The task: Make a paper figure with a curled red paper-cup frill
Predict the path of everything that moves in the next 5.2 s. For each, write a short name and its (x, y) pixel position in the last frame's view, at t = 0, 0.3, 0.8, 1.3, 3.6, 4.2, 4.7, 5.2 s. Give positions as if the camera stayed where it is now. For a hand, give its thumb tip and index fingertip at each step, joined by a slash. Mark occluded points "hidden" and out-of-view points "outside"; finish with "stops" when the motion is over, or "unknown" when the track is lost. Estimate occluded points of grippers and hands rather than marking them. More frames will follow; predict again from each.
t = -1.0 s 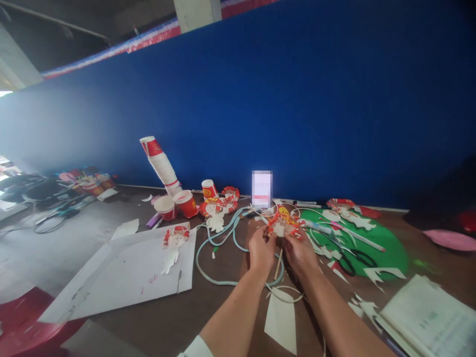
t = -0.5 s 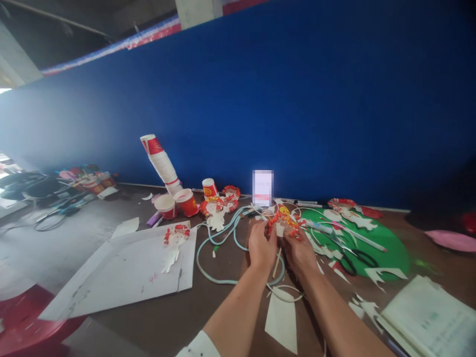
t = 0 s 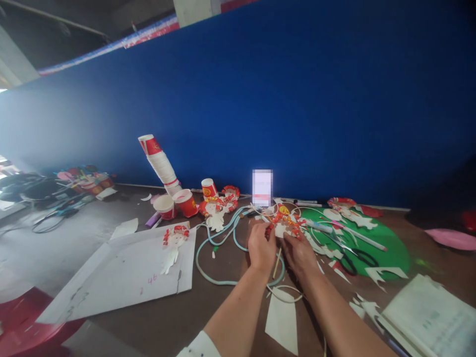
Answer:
paper figure with red frill on a stick: (284, 222) (285, 222) (282, 221) (282, 223) (276, 222) (271, 223) stops
left hand: (272, 230)/(272, 223) (273, 229)/(274, 224) (276, 227)/(267, 213) (270, 224)/(272, 215) (275, 225)/(274, 220) (275, 226)/(269, 221) (273, 226)/(268, 221) (276, 226)/(271, 222)
right hand: (284, 231)/(287, 224) (283, 231)/(286, 224) (280, 233)/(283, 225) (277, 235)/(280, 226) (279, 229)/(290, 214) (279, 229)/(283, 218) (286, 230)/(282, 220) (287, 228)/(287, 223)

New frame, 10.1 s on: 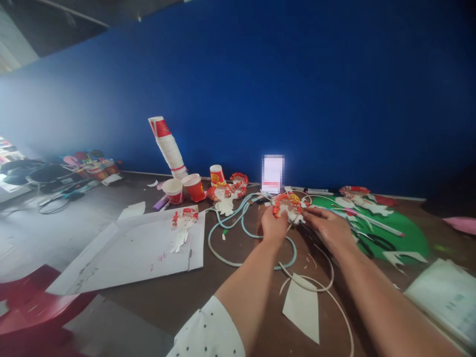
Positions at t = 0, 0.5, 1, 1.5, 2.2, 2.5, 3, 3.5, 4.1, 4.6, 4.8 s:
paper figure with red frill on a stick: (288, 207) (288, 207) (289, 206) (288, 207) (285, 205) (287, 206) (285, 206) (285, 205) (290, 204) (296, 206) (298, 206)
left hand: (286, 212)/(284, 209) (288, 209)/(287, 205) (294, 208)/(290, 204) (291, 208)/(286, 205) (283, 208)/(281, 205) (286, 209)/(284, 206) (285, 208)/(282, 206) (286, 205)/(281, 205) (291, 205)/(287, 204) (299, 211)/(294, 209) (299, 213)/(297, 211)

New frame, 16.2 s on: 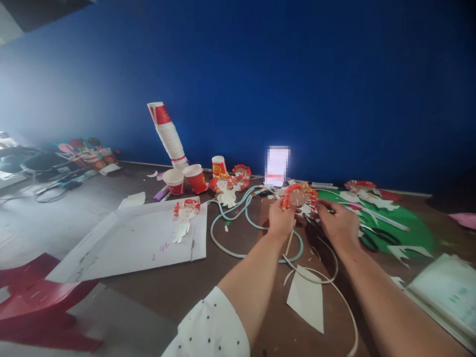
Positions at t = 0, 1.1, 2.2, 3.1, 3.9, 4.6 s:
left hand: (300, 198)/(296, 201) (300, 199)/(297, 201) (290, 198)/(289, 199) (295, 198)/(293, 200) stops

